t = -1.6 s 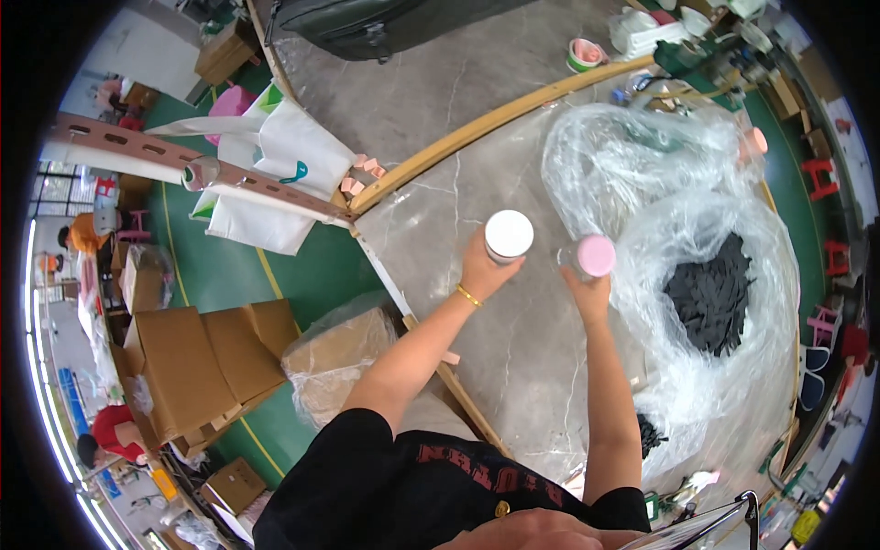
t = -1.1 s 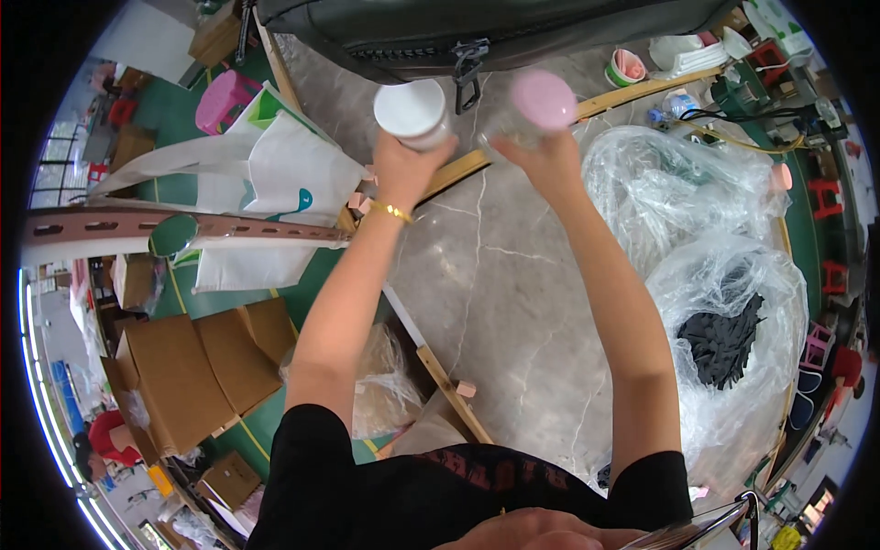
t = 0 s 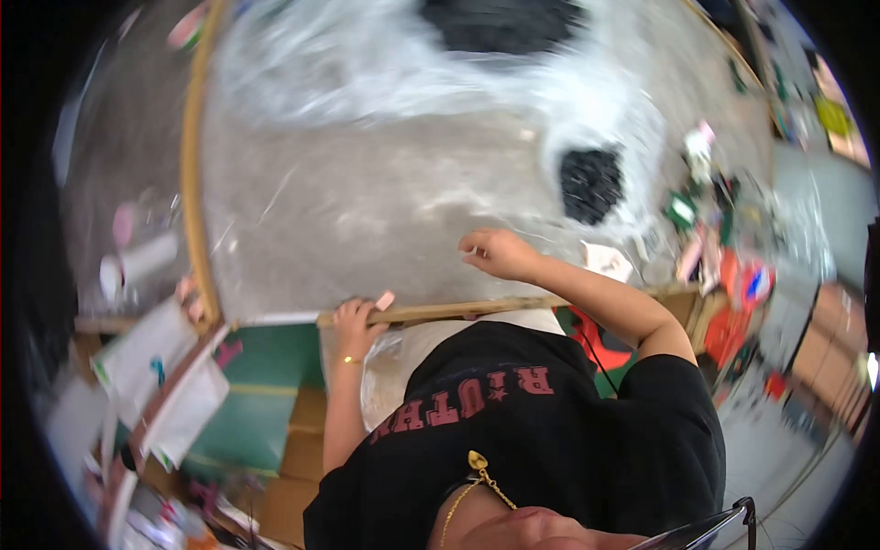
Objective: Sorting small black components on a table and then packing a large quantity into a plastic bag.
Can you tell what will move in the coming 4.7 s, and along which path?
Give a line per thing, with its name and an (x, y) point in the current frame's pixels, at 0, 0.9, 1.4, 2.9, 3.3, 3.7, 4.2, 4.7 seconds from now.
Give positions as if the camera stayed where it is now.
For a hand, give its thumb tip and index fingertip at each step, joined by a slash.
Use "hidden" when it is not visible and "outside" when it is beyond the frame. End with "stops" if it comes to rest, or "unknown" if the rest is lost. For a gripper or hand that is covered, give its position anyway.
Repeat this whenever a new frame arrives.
small red packet: hidden (686, 222) (686, 222) (696, 235) (742, 299) (735, 289) (737, 285) hidden
black waist pouch with strap: hidden (606, 335) (597, 338) (685, 349) stops
left hand: (386, 330)/(371, 307) (458, 207)/(447, 198) (482, 217)/(467, 207) (616, 279)/(622, 258) (633, 290)/(638, 272) (637, 290)/(639, 274) (639, 290)/(642, 275) (648, 293)/(647, 278)
right hand: (470, 262)/(465, 250) (607, 355)/(605, 360) (600, 341)/(591, 347) (690, 242)/(696, 235) (739, 302)/(743, 303) (733, 289)/(733, 291) (736, 287)/(740, 291) (694, 346)/(685, 343)

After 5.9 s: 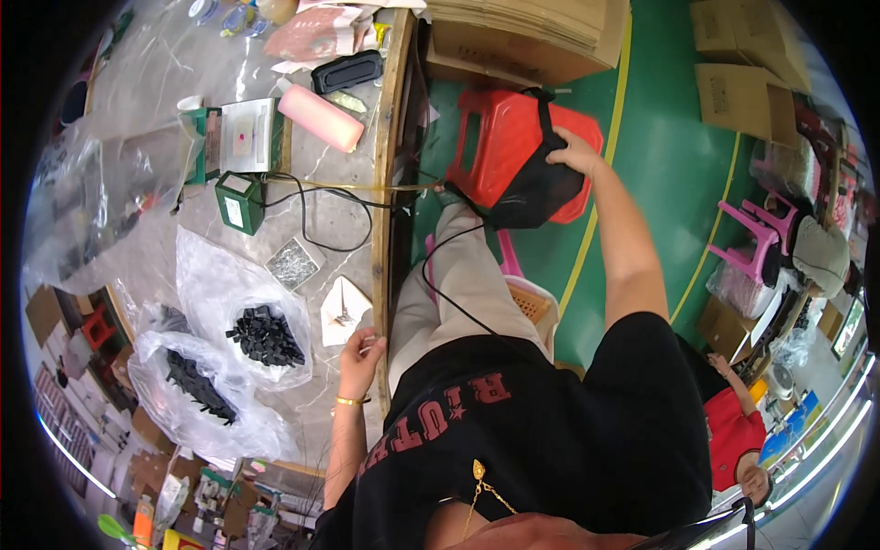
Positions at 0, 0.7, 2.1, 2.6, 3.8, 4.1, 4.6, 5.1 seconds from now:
black waist pouch with strap: (539, 186) (587, 300) hidden hidden (432, 361) (426, 367) (387, 394) (365, 409)
left hand: (383, 342)/(374, 331) (379, 406)/(378, 403) (431, 442)/(446, 430) (415, 472)/(434, 458) (304, 399)/(344, 391) (272, 448)/(278, 433) (379, 419)/(361, 394) (304, 405)/(325, 416)
right hand: (549, 159)/(551, 130) (609, 283)/(581, 257) (597, 410)/(571, 379) (604, 393)/(580, 368) (445, 338)/(430, 358) (429, 381)/(433, 343) (424, 390)/(425, 369) (417, 329)/(421, 337)

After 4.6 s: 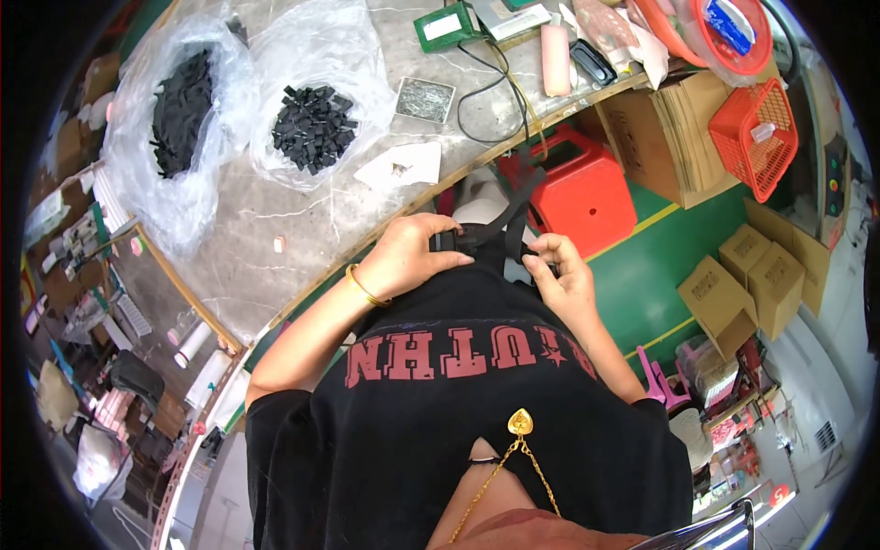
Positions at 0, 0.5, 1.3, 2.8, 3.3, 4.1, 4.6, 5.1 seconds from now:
black waist pouch with strap: (495, 241) (493, 234) (495, 248) (487, 282) (490, 279) hidden hidden hidden
left hand: (465, 254)/(456, 226) (416, 189)/(421, 215) (477, 280)/(471, 266) (474, 308)/(471, 300) (474, 307)/(476, 299) (393, 237)/(375, 220) (388, 191)/(384, 164) (383, 167)/(383, 158)
right hand: (527, 258)/(533, 247) (577, 220)/(567, 226) (522, 241)/(521, 241) (509, 271)/(513, 269) (511, 273)/(514, 268) (498, 235)/(503, 235) (442, 165)/(415, 152) (432, 157)/(417, 151)

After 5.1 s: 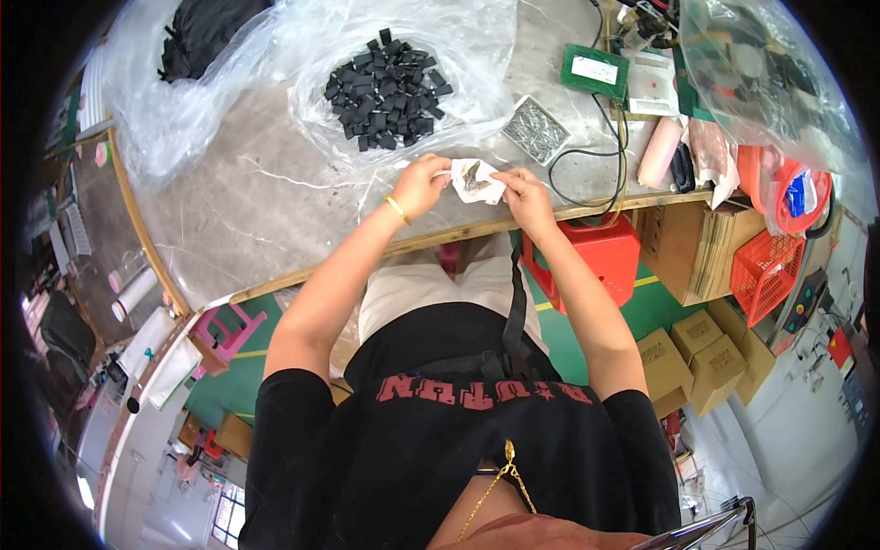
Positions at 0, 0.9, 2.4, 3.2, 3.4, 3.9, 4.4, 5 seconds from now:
small clear bag of black plastic clips: (392, 85) (392, 85) (392, 85) (392, 85) (392, 85) (320, 152) (211, 249) (205, 241)
pale pink paper tissue: (476, 180) (537, 146) (506, 144) (486, 188) stops
left hand: (449, 178)/(453, 168) (513, 129)/(511, 134) (463, 140)/(452, 122) (339, 164)/(319, 171) (323, 115)/(297, 128) (253, 193)/(256, 182) (171, 274)/(172, 269) (404, 154)/(412, 117)
right hand: (505, 190)/(494, 178) (563, 152)/(557, 161) (541, 186)/(546, 178) (501, 138)/(509, 119) (483, 60)/(501, 37) (365, 137)/(357, 121) (229, 234)/(221, 218) (599, 85)/(590, 52)

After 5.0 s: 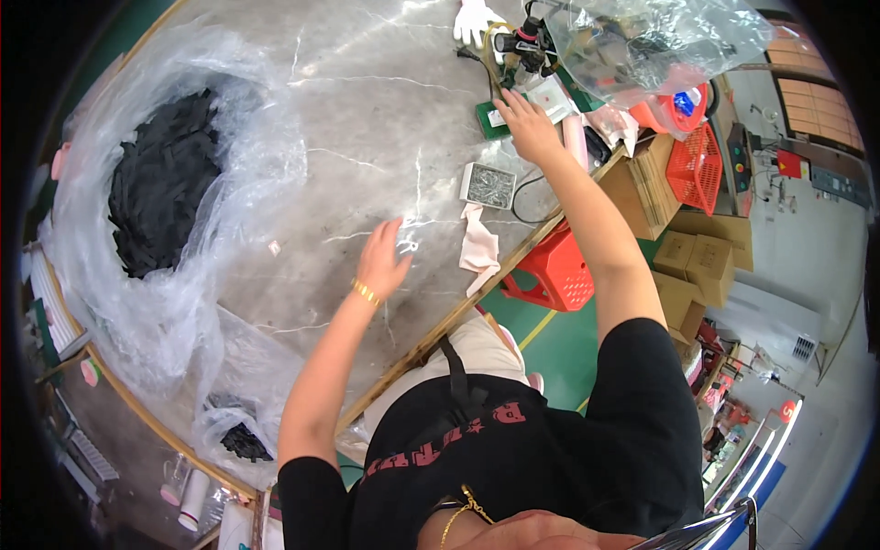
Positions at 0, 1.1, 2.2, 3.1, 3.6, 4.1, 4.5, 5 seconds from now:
small tray of metal pins: (488, 187) (469, 186) hidden hidden hidden hidden hidden hidden
green box with white label: (494, 118) (484, 187) (480, 189) (344, 290) stops
plastic-covered press machine: (619, 48) (619, 48) (619, 48) (619, 48) (621, 53) (612, 41) (602, 45) (546, 82)
left hand: (406, 254)/(398, 221) (469, 194)/(456, 192) (468, 193)/(454, 191) (318, 271)/(298, 277) (521, 128)/(519, 136) (545, 119)/(522, 130) (540, 120)/(521, 125) (481, 169)/(468, 173)
right hand: (516, 124)/(498, 102) (498, 205)/(497, 159) (494, 214)/(489, 163) (549, 167)/(551, 154) (705, 38)/(703, 31) (699, 5)/(696, 4) (703, 24)/(692, 11) (678, 51)/(654, 37)

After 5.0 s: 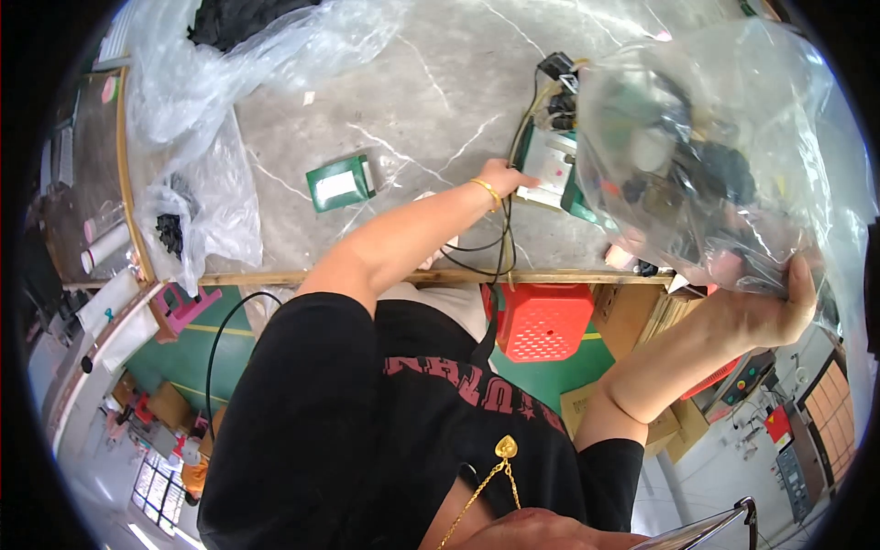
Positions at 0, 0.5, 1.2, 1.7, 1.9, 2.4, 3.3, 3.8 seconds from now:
plastic-covered press machine: (657, 162) (499, 147) (378, 201) (384, 189) stops
left hand: (536, 181)/(525, 174) (423, 188)/(421, 180) (399, 243)/(395, 240) (322, 288)/(318, 288) (303, 281)/(300, 283) (218, 277)/(222, 278) (147, 261)/(153, 260) (196, 296)/(190, 293)
right hand: (801, 264)/(793, 228) (481, 262)/(538, 158) (377, 315)/(414, 245) (378, 334)/(386, 327) (360, 261)/(368, 255) (284, 230)/(290, 221) (250, 76)/(259, 56) (326, 3)/outside

